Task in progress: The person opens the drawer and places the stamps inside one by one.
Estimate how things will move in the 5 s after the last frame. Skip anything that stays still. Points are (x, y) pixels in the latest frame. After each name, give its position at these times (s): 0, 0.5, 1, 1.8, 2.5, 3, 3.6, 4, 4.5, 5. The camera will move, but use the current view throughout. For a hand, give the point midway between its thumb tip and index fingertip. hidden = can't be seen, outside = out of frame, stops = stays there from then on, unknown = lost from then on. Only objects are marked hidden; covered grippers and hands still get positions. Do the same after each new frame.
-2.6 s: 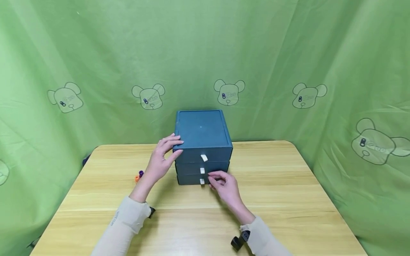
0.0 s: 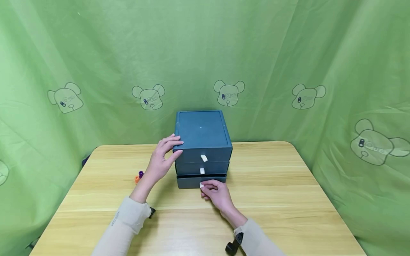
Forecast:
dark blue plastic drawer with white tab: (201, 182) (202, 184) (201, 187) (202, 191) (202, 195) (203, 197) (203, 200) stops
right hand: (211, 185) (211, 188) (212, 191) (212, 200) (212, 207) (212, 211) (212, 218) stops

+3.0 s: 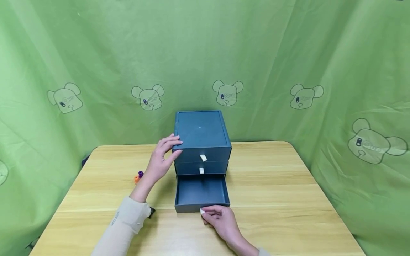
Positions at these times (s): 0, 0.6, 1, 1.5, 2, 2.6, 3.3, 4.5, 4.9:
orange stamp: (136, 179) (136, 179) (136, 179) (136, 179) (136, 179) (136, 179) (137, 179) (149, 177) (161, 178)
left hand: (192, 146) (192, 146) (192, 146) (193, 146) (181, 148) (153, 166) (150, 178) (162, 176) (174, 176)
right hand: (211, 210) (211, 217) stops

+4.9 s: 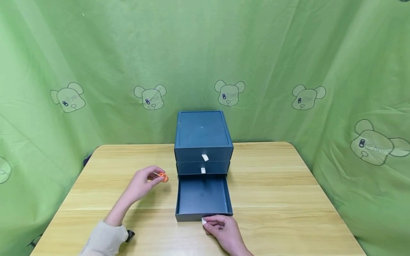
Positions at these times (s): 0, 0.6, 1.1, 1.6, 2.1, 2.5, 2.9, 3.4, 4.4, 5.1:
orange stamp: (163, 177) (180, 179) (194, 182) (207, 185) (211, 188) (213, 190) (215, 193) (215, 196) stops
left hand: (176, 176) (191, 178) (205, 180) (218, 184) (221, 186) (224, 189) (226, 191) (227, 194) (218, 189) (190, 180)

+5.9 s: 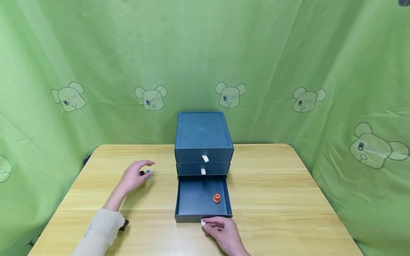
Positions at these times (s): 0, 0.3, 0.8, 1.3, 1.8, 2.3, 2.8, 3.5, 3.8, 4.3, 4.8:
light blue stamp: (149, 173) (149, 173) (150, 174) (150, 174) (153, 174) (159, 175) (166, 176) (180, 176) (188, 178) (201, 184) (207, 189)
left hand: (164, 167) (162, 169) (162, 171) (162, 171) (164, 172) (170, 173) (177, 174) (191, 175) (198, 177) (210, 182) (217, 187)

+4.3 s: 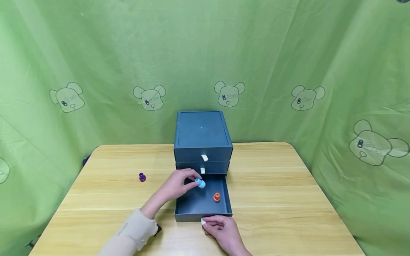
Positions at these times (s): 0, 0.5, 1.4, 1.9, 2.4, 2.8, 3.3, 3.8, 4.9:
light blue stamp: (201, 183) (206, 188) (208, 191) stops
left hand: (210, 181) (216, 186) (219, 189) (218, 189) (215, 187) (206, 182) (191, 177) (173, 169) (157, 175)

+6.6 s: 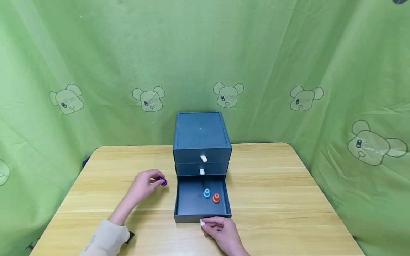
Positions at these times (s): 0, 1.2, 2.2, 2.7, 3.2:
purple stamp: (163, 181) (182, 182) (194, 189) (195, 193) (196, 193)
left hand: (176, 179) (194, 181) (206, 187) (207, 190) (208, 191)

